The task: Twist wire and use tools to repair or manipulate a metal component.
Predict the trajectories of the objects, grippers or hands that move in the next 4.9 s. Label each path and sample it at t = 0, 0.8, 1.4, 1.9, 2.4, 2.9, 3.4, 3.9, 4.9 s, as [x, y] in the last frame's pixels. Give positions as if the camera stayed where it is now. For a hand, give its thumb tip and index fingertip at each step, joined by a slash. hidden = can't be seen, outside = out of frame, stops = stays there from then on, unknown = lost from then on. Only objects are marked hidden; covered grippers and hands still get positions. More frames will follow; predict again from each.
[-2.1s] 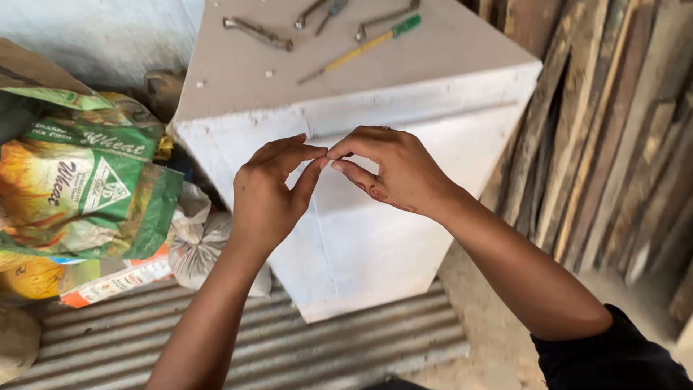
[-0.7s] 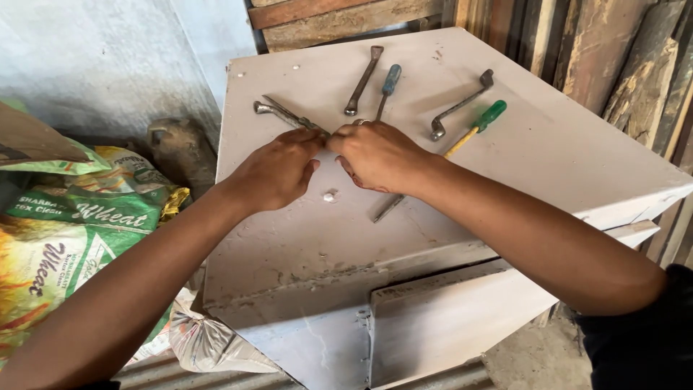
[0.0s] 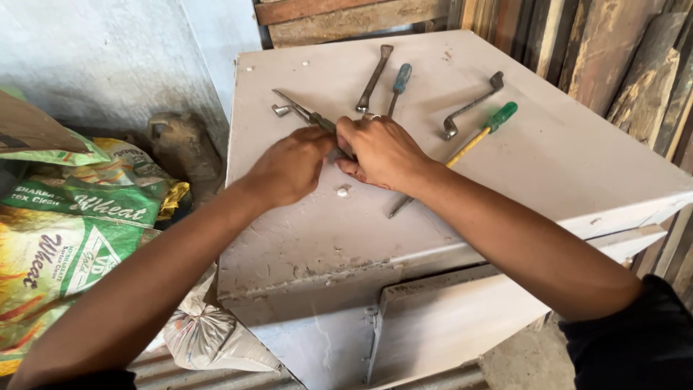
long steel offset ring spanner: [319, 136] [312, 155] [327, 149] [332, 197] outside outside hidden hidden hidden
left hand: [314, 160]/[328, 151] [323, 162]/[323, 151] [333, 158]/[322, 147] [334, 206]/[327, 197] outside outside unknown
right hand: [344, 164]/[351, 142] [353, 181]/[360, 150] [367, 153]/[351, 143] [380, 212]/[352, 172] outside/[565, 353] outside unknown

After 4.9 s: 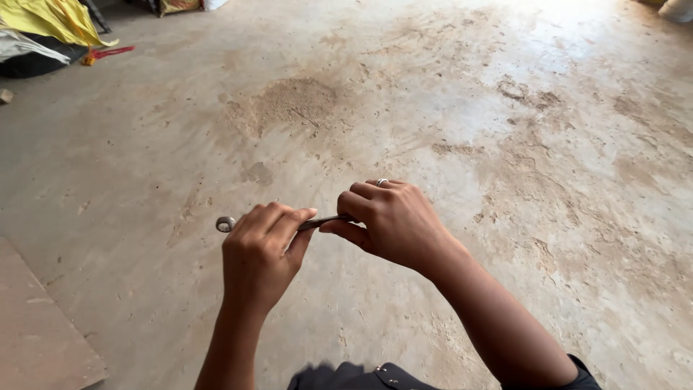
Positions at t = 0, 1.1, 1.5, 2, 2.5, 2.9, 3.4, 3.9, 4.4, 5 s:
long steel offset ring spanner: [307, 224] [280, 41] outside outside outside outside outside outside outside outside
left hand: [312, 226]/[309, 212] [281, 47]/[283, 28] outside outside outside outside outside outside outside outside
right hand: [324, 231]/[351, 220] [288, 44]/[296, 40] outside outside outside outside outside outside outside outside

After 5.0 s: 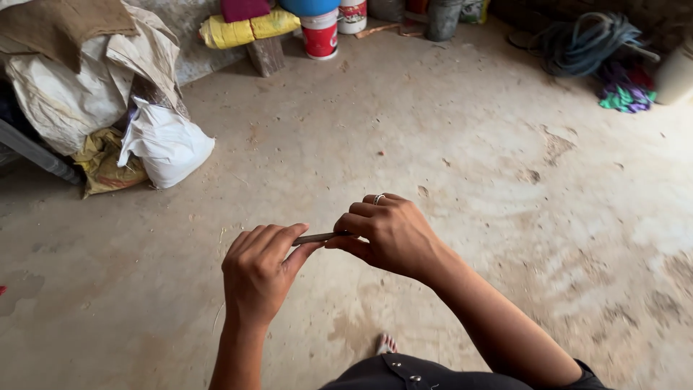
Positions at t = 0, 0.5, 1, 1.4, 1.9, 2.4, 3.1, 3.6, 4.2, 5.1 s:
long steel offset ring spanner: [310, 238] [329, 138] [342, 44] [369, 4] outside outside outside outside outside outside
left hand: [317, 247]/[302, 229] [333, 144]/[324, 129] [343, 50]/[339, 44] [369, 7]/[367, 2] outside outside outside outside outside outside
right hand: [331, 246]/[345, 235] [346, 143]/[354, 138] [356, 42]/[365, 39] [377, 4]/[383, 5] outside outside outside outside outside outside

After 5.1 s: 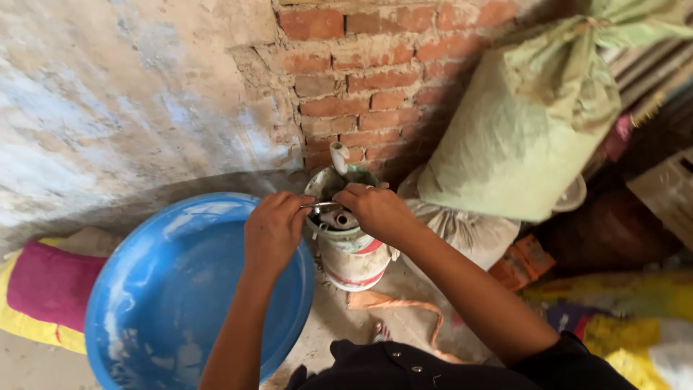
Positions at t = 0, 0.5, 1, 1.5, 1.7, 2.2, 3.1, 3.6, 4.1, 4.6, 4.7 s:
long steel offset ring spanner: [323, 204] [315, 182] [306, 192] [317, 196] [317, 202] hidden hidden hidden hidden hidden hidden
left hand: [308, 209]/[310, 203] [303, 183]/[307, 178] [295, 183]/[305, 182] [316, 187]/[319, 178] [316, 197]/[314, 183] [306, 184]/[300, 187] [253, 188]/[252, 186] [212, 299]/[201, 303] outside unknown
right hand: [353, 208]/[339, 198] [331, 186]/[326, 181] [314, 194]/[313, 191] [313, 197]/[314, 187] [311, 205]/[307, 187] [304, 199]/[300, 179] [262, 181]/[258, 180] [227, 297]/[208, 290] outside outside unknown

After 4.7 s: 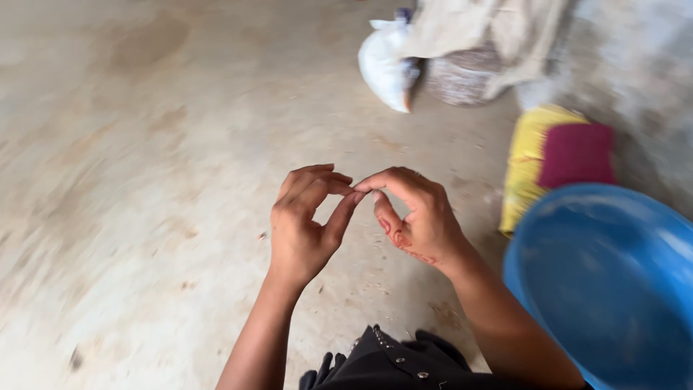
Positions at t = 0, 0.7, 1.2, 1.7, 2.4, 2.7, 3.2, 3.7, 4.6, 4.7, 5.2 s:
left hand: [358, 195]/[349, 191] [95, 185]/[90, 187] [7, 131]/outside outside outside outside outside outside outside outside outside
right hand: [381, 197]/[361, 188] [117, 189]/[95, 174] [19, 129]/outside outside outside outside outside outside outside outside outside

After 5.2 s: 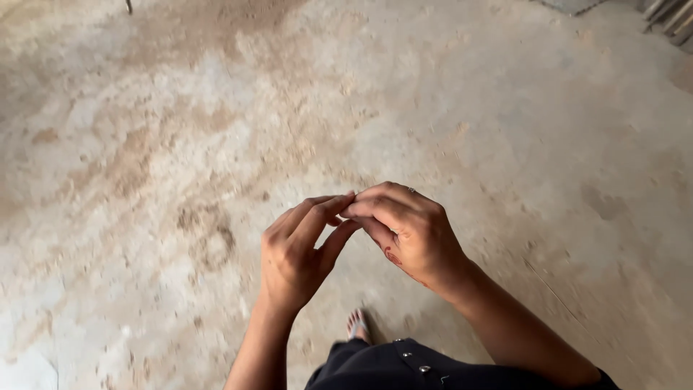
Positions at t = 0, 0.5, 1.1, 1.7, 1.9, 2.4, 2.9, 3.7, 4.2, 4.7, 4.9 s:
left hand: [356, 221]/[345, 201] [339, 83]/[332, 74] outside outside outside outside outside outside outside outside outside
right hand: [366, 215]/[354, 208] [345, 84]/[340, 78] outside outside outside outside outside outside outside outside outside

